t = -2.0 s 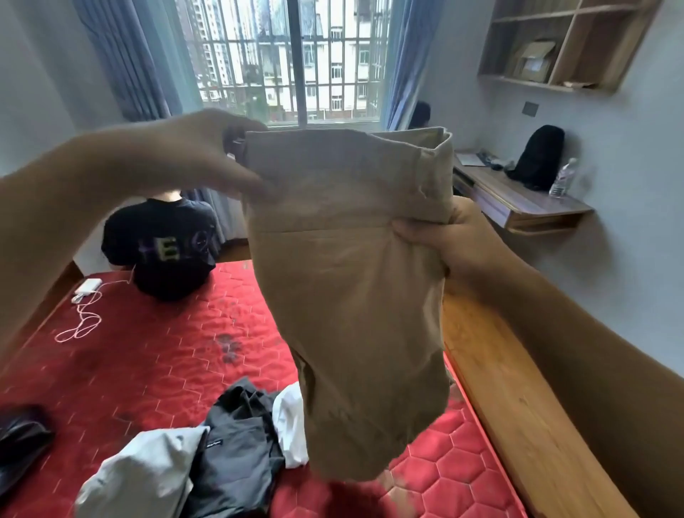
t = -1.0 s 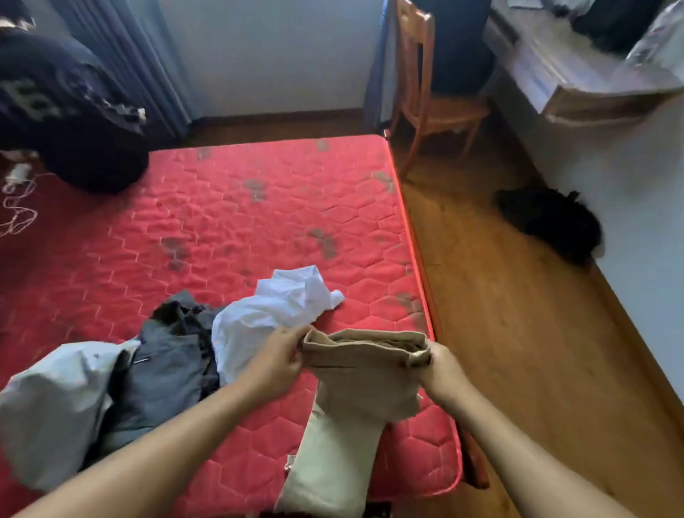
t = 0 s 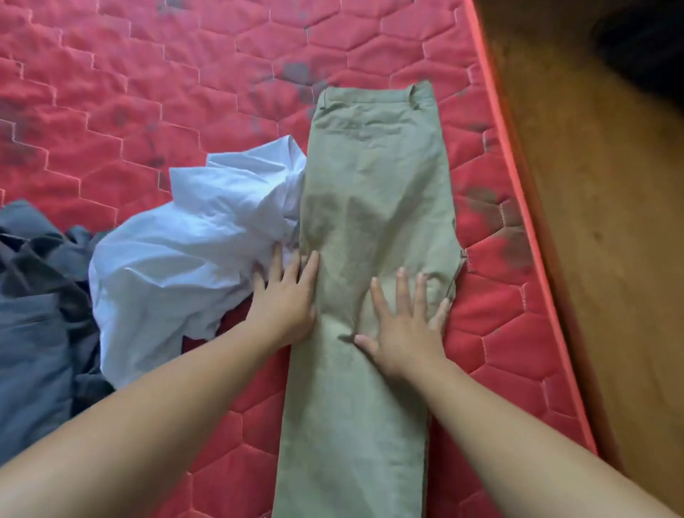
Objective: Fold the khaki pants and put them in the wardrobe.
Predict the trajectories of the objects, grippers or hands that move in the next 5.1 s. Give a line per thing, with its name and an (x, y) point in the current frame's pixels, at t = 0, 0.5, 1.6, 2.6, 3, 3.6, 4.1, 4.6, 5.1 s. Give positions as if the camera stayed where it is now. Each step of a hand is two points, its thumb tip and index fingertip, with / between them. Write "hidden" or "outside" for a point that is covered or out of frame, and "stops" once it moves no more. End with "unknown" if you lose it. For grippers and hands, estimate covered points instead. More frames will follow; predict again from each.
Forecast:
khaki pants: (366, 315) (363, 341) (365, 401) (361, 438) (353, 497) (353, 512) (362, 399) (379, 383) (379, 375)
left hand: (310, 299)/(311, 253) (301, 310)/(290, 268) outside outside outside outside (296, 506)/(306, 491) outside (329, 439)/(339, 418)
right hand: (353, 333)/(376, 277) (371, 350)/(388, 301) outside outside outside outside outside/(394, 494) outside (382, 449)/(393, 398)

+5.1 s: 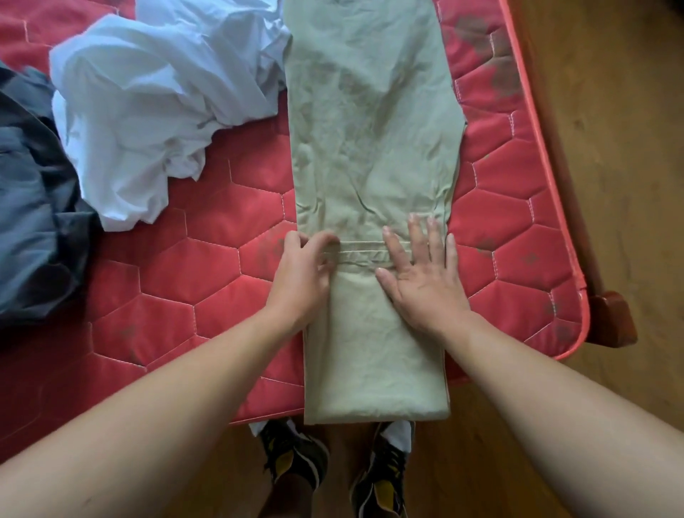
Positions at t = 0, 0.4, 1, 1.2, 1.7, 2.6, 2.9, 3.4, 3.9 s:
khaki pants: (374, 198) (369, 194) (367, 152) (367, 143) stops
white shirt: (160, 96) (160, 96) (160, 96) (160, 96) (160, 96) (73, 56) (108, 50) (77, 72) (85, 101)
left hand: (328, 263)/(337, 243) (347, 179)/(344, 130) (347, 81)/(336, 44) (339, 79)/(331, 44) (324, 71)/(314, 28) (249, 61)/(247, 25) (280, 52)/(282, 15) (175, 56)/(168, 48) (339, 85)/(332, 58)
right hand: (380, 271)/(388, 227) (367, 178)/(380, 130) (356, 73)/(366, 31) (356, 73)/(367, 33) (356, 73)/(366, 31) (342, 72)/(351, 28) (345, 76)/(355, 37) (344, 76)/(354, 34) (354, 74)/(360, 39)

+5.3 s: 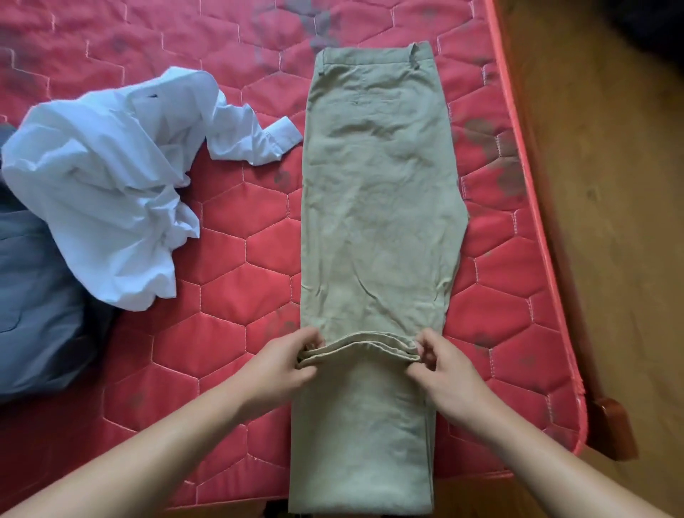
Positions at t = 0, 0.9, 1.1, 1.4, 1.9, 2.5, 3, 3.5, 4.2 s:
khaki pants: (376, 272) (378, 234) (377, 245) (377, 265) (375, 259) (377, 227) (374, 287) (373, 296) (375, 287)
left hand: (310, 370)/(318, 362) (333, 337)/(340, 314) (314, 374)/(317, 376) (316, 392)/(326, 382) (326, 229)/(330, 232) (331, 298)/(337, 297) (318, 411)/(326, 405) (326, 204)/(331, 204) (345, 180)/(333, 141)
right hand: (411, 372)/(419, 363) (413, 338)/(405, 332) (411, 370)/(403, 366) (412, 387)/(404, 379) (402, 236)/(397, 229) (411, 314)/(399, 315) (407, 427)/(401, 415) (399, 200)/(396, 201) (379, 184)/(391, 146)

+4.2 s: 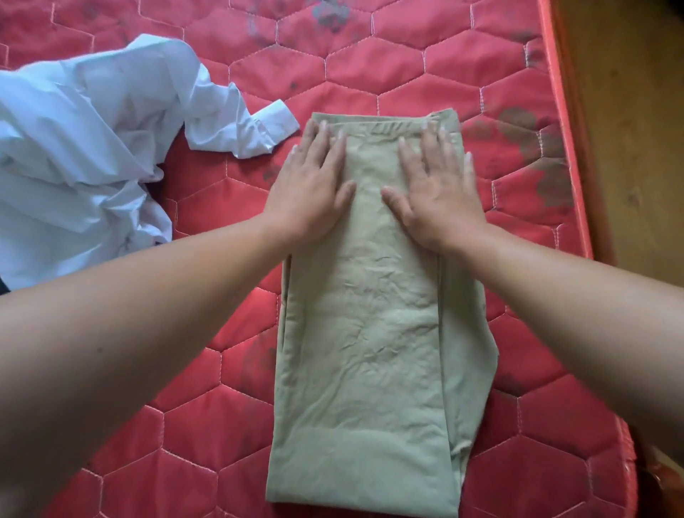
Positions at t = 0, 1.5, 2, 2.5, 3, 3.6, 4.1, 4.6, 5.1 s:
khaki pants: (379, 310) (376, 315) (376, 323) (385, 250) (390, 331) (403, 297) (403, 291) (396, 287) (399, 298)
left hand: (348, 179)/(336, 130) (258, 467)/(298, 426) (286, 431)/(287, 400) (313, 298)/(323, 278) (306, 365)/(320, 351) (334, 251)/(337, 248) (366, 281)/(356, 217) (361, 319)/(357, 265) (394, 233)/(397, 180)
right hand: (389, 186)/(407, 138) (441, 472)/(424, 429) (462, 454)/(449, 426) (451, 329)/(427, 303) (440, 408)/(430, 388) (463, 297)/(460, 284) (429, 291)/(456, 231) (406, 325)/(429, 267) (418, 242)/(438, 196)

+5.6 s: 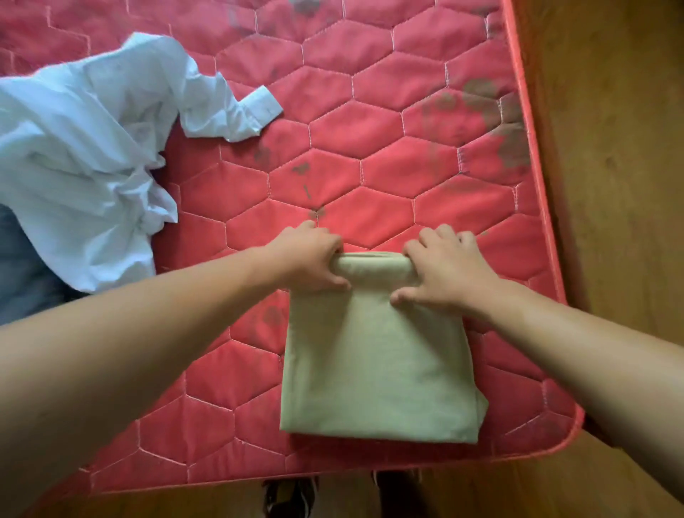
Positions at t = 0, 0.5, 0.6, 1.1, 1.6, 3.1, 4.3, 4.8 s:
khaki pants: (379, 350) (369, 141) (389, 124) (375, 198) (377, 204) hidden hidden hidden
left hand: (347, 285)/(330, 261) (302, 148)/(299, 119) (303, 189)/(305, 161) (354, 233)/(347, 190) (363, 181)/(355, 137) unknown
right hand: (392, 295)/(412, 258) (447, 169)/(454, 121) (444, 210)/(438, 164) (372, 241)/(390, 194) (375, 187)/(387, 139) unknown

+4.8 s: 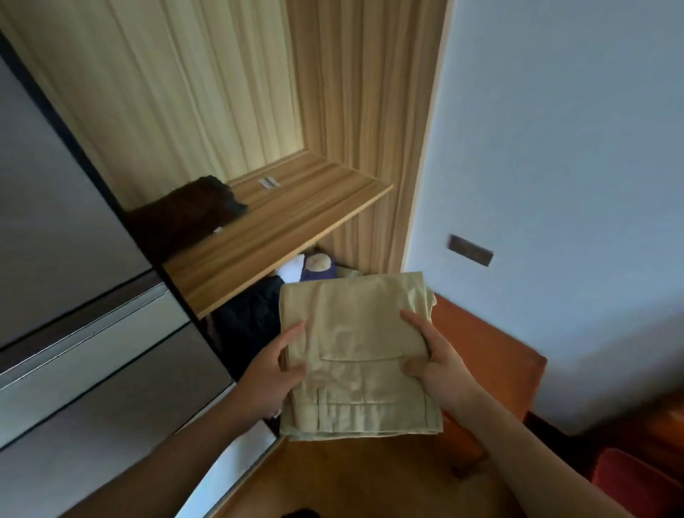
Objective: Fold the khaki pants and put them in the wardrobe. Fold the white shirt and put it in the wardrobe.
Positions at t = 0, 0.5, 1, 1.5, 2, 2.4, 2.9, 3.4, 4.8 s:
khaki pants: (359, 355) (298, 264) (290, 230) (284, 186) (269, 179) (266, 183) (268, 181) (268, 181) hidden
left hand: (310, 361)/(308, 321) (260, 282)/(251, 251) (263, 247)/(251, 222) (265, 198)/(252, 182) (251, 184)/(238, 175) (261, 186)/(246, 179) (257, 196)/(246, 194) (247, 235)/(235, 235) unknown
right hand: (404, 363)/(401, 312) (330, 263)/(322, 230) (320, 226)/(306, 201) (309, 183)/(296, 164) (287, 173)/(284, 163) (269, 178)/(271, 170) (280, 191)/(280, 190) (275, 212)/(270, 213) unknown

